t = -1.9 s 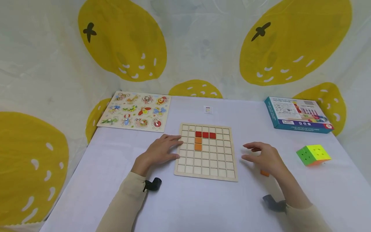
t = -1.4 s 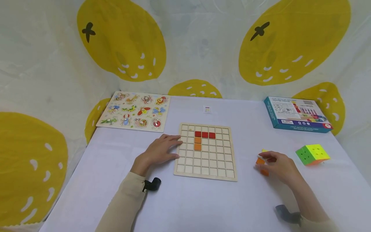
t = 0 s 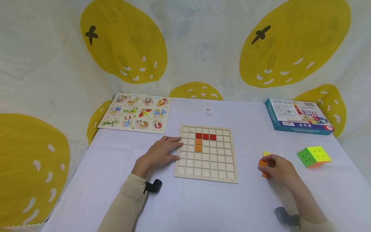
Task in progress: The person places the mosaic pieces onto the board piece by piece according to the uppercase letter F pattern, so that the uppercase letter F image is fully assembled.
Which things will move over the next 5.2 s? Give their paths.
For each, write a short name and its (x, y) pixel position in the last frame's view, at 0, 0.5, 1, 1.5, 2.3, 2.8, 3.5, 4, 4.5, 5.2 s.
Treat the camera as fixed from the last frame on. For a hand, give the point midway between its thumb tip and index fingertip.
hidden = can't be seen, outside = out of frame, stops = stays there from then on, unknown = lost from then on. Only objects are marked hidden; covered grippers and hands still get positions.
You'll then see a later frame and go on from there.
orange square mosaic tile: (263, 164) (261, 155) (248, 151) (230, 152) (202, 155) (200, 155) stops
right hand: (266, 165) (266, 157) (253, 153) (235, 153) (206, 157) (204, 156) (202, 157) (202, 157) (202, 158) (221, 157)

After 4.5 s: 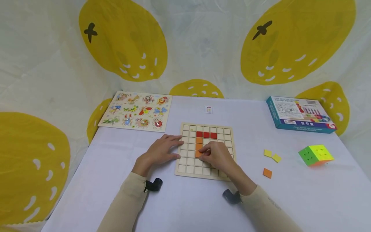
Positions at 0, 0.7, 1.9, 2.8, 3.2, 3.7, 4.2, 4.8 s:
orange square mosaic tile: (267, 173) (267, 173) (267, 173) (269, 165) (258, 158) (243, 154) (215, 158) (203, 162)
right hand: (203, 156) (222, 156) (269, 174) (271, 166) (264, 160) (247, 156) (219, 159) (208, 164)

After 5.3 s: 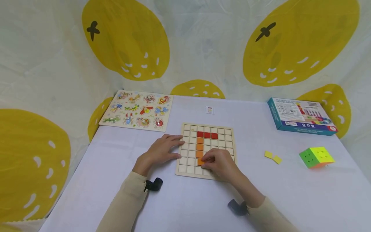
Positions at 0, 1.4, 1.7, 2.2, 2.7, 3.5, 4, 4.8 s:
right hand: (205, 166) (207, 166) (222, 159) (263, 152) (286, 161) (286, 164) (283, 160) (286, 159)

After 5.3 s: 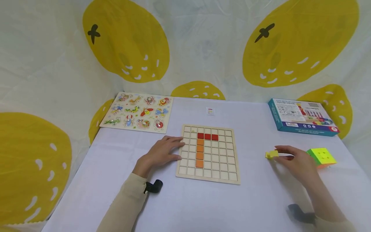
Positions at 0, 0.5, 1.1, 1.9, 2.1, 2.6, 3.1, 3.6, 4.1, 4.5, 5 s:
yellow square mosaic tile: (274, 153) (253, 147) (219, 149) (207, 149) stops
right hand: (279, 154) (256, 149) (223, 150) (213, 153) (213, 152) (212, 152) (225, 150) (259, 150) (273, 156) stops

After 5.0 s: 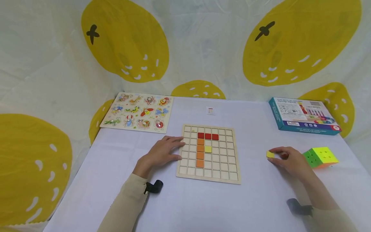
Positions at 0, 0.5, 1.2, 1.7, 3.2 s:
yellow square mosaic tile: (270, 155) (273, 151) (259, 150) (234, 149) hidden
right hand: (275, 156) (278, 154) (265, 152) (239, 150) unknown

